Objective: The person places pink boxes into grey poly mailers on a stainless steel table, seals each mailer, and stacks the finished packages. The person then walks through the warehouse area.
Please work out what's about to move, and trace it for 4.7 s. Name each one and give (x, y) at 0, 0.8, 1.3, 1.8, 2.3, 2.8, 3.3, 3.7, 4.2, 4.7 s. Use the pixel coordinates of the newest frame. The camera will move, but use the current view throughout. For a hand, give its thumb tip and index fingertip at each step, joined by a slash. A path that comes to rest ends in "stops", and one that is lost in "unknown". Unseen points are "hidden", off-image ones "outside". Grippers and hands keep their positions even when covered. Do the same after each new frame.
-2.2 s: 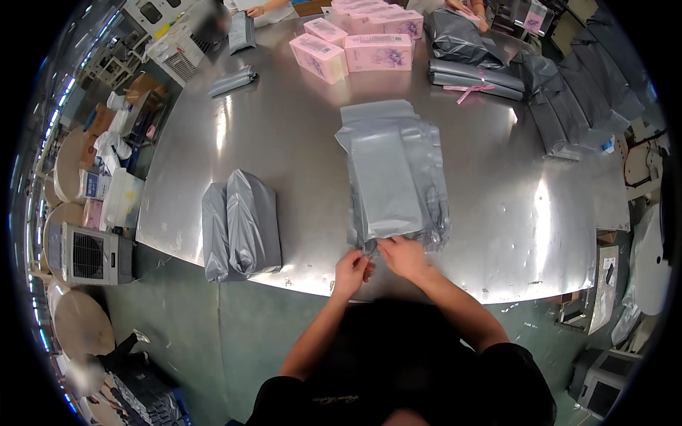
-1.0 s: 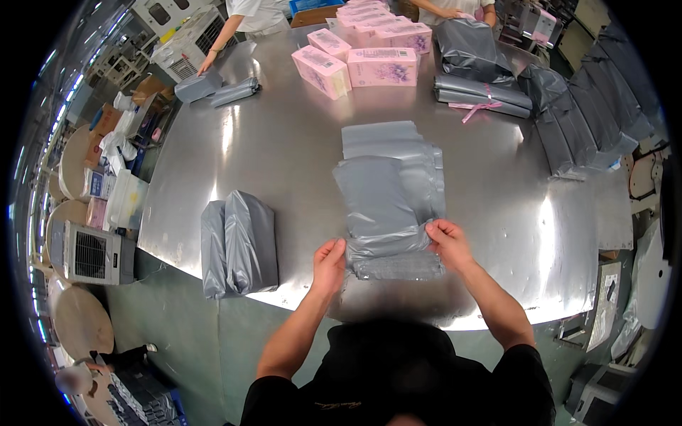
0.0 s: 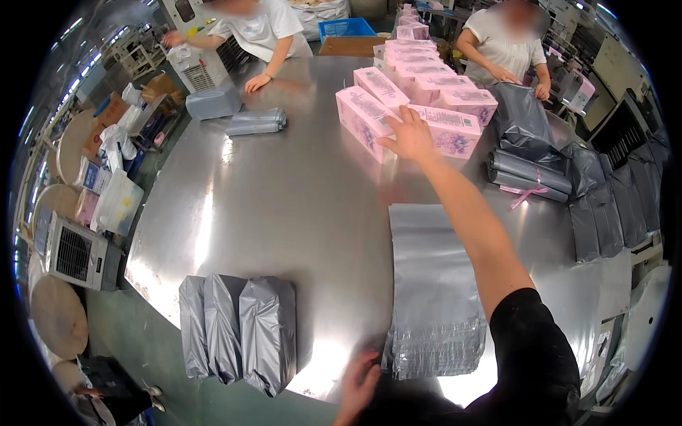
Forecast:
grey poly mailer: (437, 293) (431, 270) (439, 279) (439, 294) (435, 346) (449, 313) (454, 316) (461, 321) (368, 327) (273, 337)
pink floral box: (370, 124) (473, 352) (477, 393) (477, 393) hidden hidden hidden hidden hidden hidden
left hand: (375, 365)/(374, 353) (408, 327)/(413, 317) (397, 311)/(397, 307) (409, 343)/(409, 338) (396, 381)/(398, 370) (400, 372)/(400, 369) (400, 379)/(415, 374) (401, 359)/(405, 358) (358, 361)/(372, 364) (383, 361)/(382, 351)
right hand: (381, 140)/(390, 115) (494, 361)/(488, 343) (464, 372)/(466, 353) (465, 339)/(470, 331) (456, 385)/(461, 371) (414, 381)/(415, 374) (503, 394)/(495, 383) (487, 346)/(483, 343) (386, 364)/(382, 337) (442, 169)/(451, 141)

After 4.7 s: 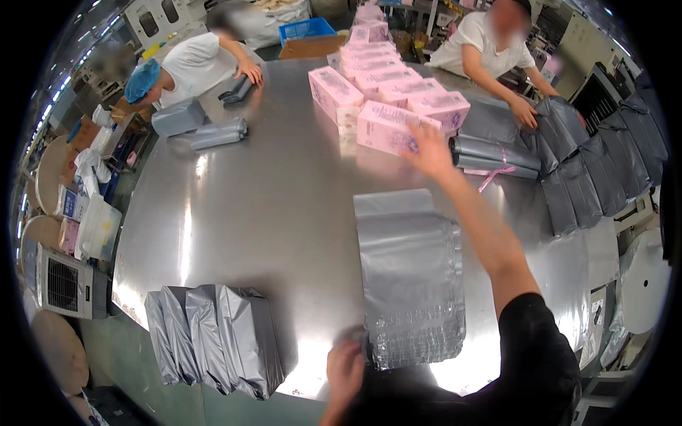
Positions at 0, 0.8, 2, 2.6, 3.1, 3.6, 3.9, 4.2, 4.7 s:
grey poly mailer: (411, 288) (406, 246) (410, 258) (417, 288) (410, 345) (405, 294) (403, 296) (408, 300) (401, 288)
pink floral box: (396, 131) (439, 333) (443, 372) (443, 372) hidden hidden hidden hidden hidden
left hand: (360, 354)/(357, 345) (378, 301)/(380, 293) (378, 299)/(386, 288) (382, 333)/(381, 328) (372, 381)/(372, 367) (381, 364)/(377, 358) (381, 370)/(381, 363) (363, 374)/(369, 364) (383, 361)/(388, 356)
right hand: (396, 158)/(402, 129) (458, 351)/(461, 324) (439, 303)/(442, 299) (439, 324)/(442, 318) (438, 371)/(440, 362) (399, 375)/(398, 367) (394, 372)/(393, 369) (501, 402)/(496, 396) (454, 338)/(445, 338)

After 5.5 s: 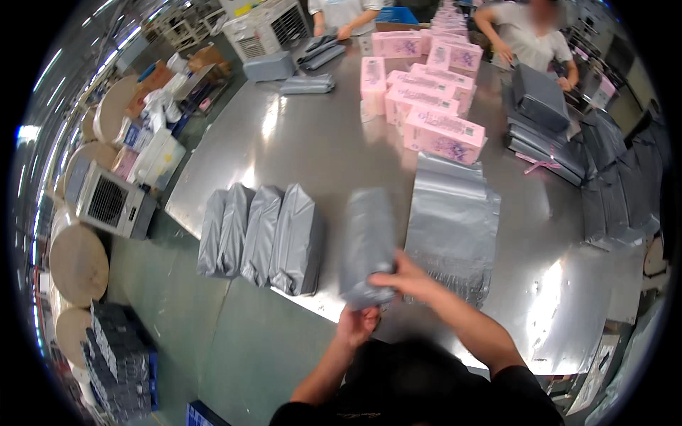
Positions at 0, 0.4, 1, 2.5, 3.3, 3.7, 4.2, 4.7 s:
grey poly mailer: (368, 247) (296, 245) stops
grey poly mailer: (453, 240) (453, 240) (437, 221) (452, 239) (458, 242) (460, 226) (454, 228) (323, 243)
pink floral box: (443, 135) (444, 137) (478, 226) hidden hidden hidden hidden hidden
left hand: (355, 298)/(366, 296) (300, 295)/(311, 283) (421, 246)/(425, 240) (412, 294)/(410, 289) (409, 301)/(423, 297) (413, 281)/(418, 277) (419, 248)/(418, 255) (338, 294)/(344, 288)
right hand: (376, 274)/(383, 252) (439, 152)/(442, 125) (494, 272)/(511, 245) (466, 312)/(473, 305) (502, 333)/(493, 324) (482, 292)/(478, 287) (478, 252)/(474, 257) (342, 265)/(350, 228)

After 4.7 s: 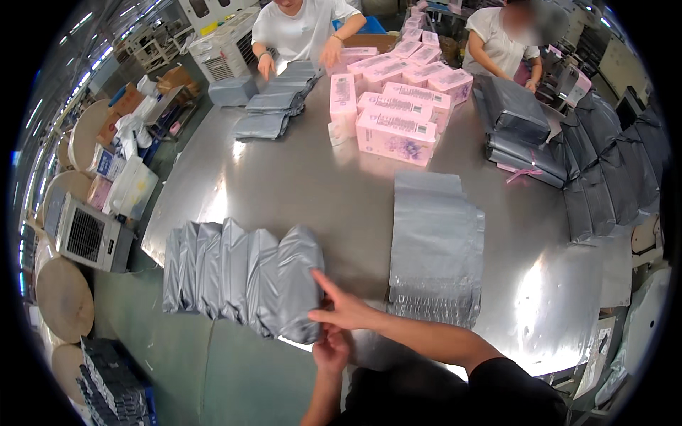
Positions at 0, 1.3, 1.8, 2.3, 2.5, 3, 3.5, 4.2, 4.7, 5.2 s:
grey poly mailer: (437, 256) (444, 237) (453, 241) (452, 255) (454, 247) (428, 314) (437, 267) (439, 275) (435, 266) (378, 288)
pink floral box: (396, 137) (427, 319) (430, 329) (430, 329) (430, 329) (430, 329) hidden hidden hidden hidden
left hand: (321, 329)/(327, 323) (398, 270)/(405, 262) (406, 286)/(409, 280) (397, 304)/(391, 284) (404, 289)/(399, 277) (386, 356)/(384, 348) (396, 332)/(397, 333) (395, 337)/(409, 331) (398, 301)/(399, 301) (371, 334)/(372, 320)
right hand: (321, 306)/(326, 264) (450, 327)/(454, 312) (461, 291)/(464, 283) (455, 310)/(458, 303) (456, 306)/(460, 297) (447, 364)/(447, 348) (420, 328)/(422, 325) (490, 348)/(478, 342) (464, 293)/(460, 295) (407, 313)/(403, 288)

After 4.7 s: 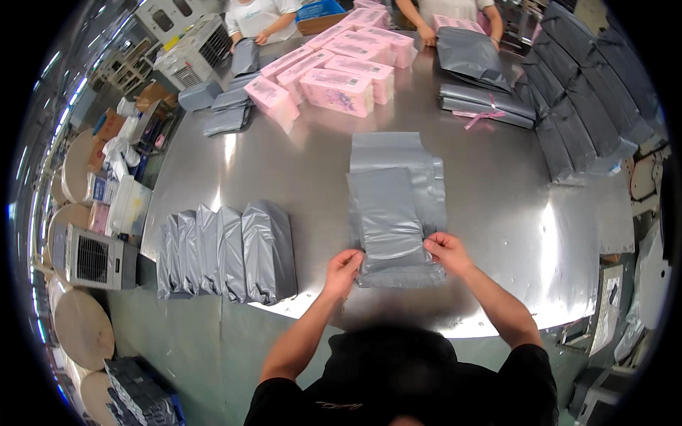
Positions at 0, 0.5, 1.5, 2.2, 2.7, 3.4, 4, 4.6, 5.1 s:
grey poly mailer: (388, 216) (336, 244) hidden (259, 253) stops
grey poly mailer: hidden (387, 196) (387, 196) (399, 178) (400, 175) (396, 224) (398, 214) (397, 216) (388, 210)
pink floral box: (337, 92) (337, 92) (340, 94) (394, 268) (389, 268) (396, 282) hidden hidden hidden
left hand: (360, 256)/(362, 257) (339, 293)/(342, 280) (266, 326)/(268, 329) (365, 228)/(369, 219) (362, 220)/(362, 215) (363, 278)/(357, 263) (372, 284)/(374, 281) (365, 289)/(377, 280) (361, 249)/(364, 245)
right hand: (428, 243)/(426, 246) (357, 262)/(362, 242) (357, 104)/(360, 84) (409, 298)/(418, 269) (424, 228)/(424, 219) (423, 284)/(428, 275) (385, 283)/(383, 273) (454, 282)/(441, 272) (422, 243)/(422, 236)

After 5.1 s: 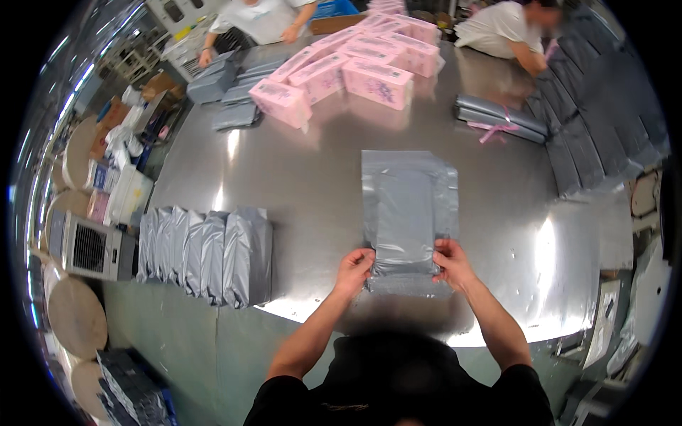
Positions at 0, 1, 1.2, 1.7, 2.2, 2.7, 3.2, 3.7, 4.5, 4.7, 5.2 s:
grey poly mailer: hidden (399, 212) (399, 212) (399, 212) (399, 212) (413, 206) (417, 199) (407, 210) (418, 221) (420, 222) (425, 228)
pink floral box: (281, 103) (281, 103) (284, 103) (323, 188) (428, 284) (407, 290) (410, 289) (410, 289) hidden hidden hidden
left hand: (371, 255)/(374, 251) (318, 305)/(327, 303) (333, 292)/(342, 287) (316, 239)/(343, 227) (409, 322)/(412, 307) (372, 250)/(377, 239) (375, 247)/(375, 244) (377, 275)/(372, 263) (384, 292)/(384, 290) (384, 295)/(386, 290) (379, 290)/(393, 285)
right hand: (434, 253)/(433, 246) (297, 179)/(305, 172) (298, 104)/(296, 83) (371, 193)/(357, 166) (460, 306)/(452, 299) (430, 299)/(433, 293) (440, 251)/(442, 244) (433, 274)/(433, 266) (397, 288)/(397, 281) (395, 299)/(393, 295) (463, 296)/(447, 290)

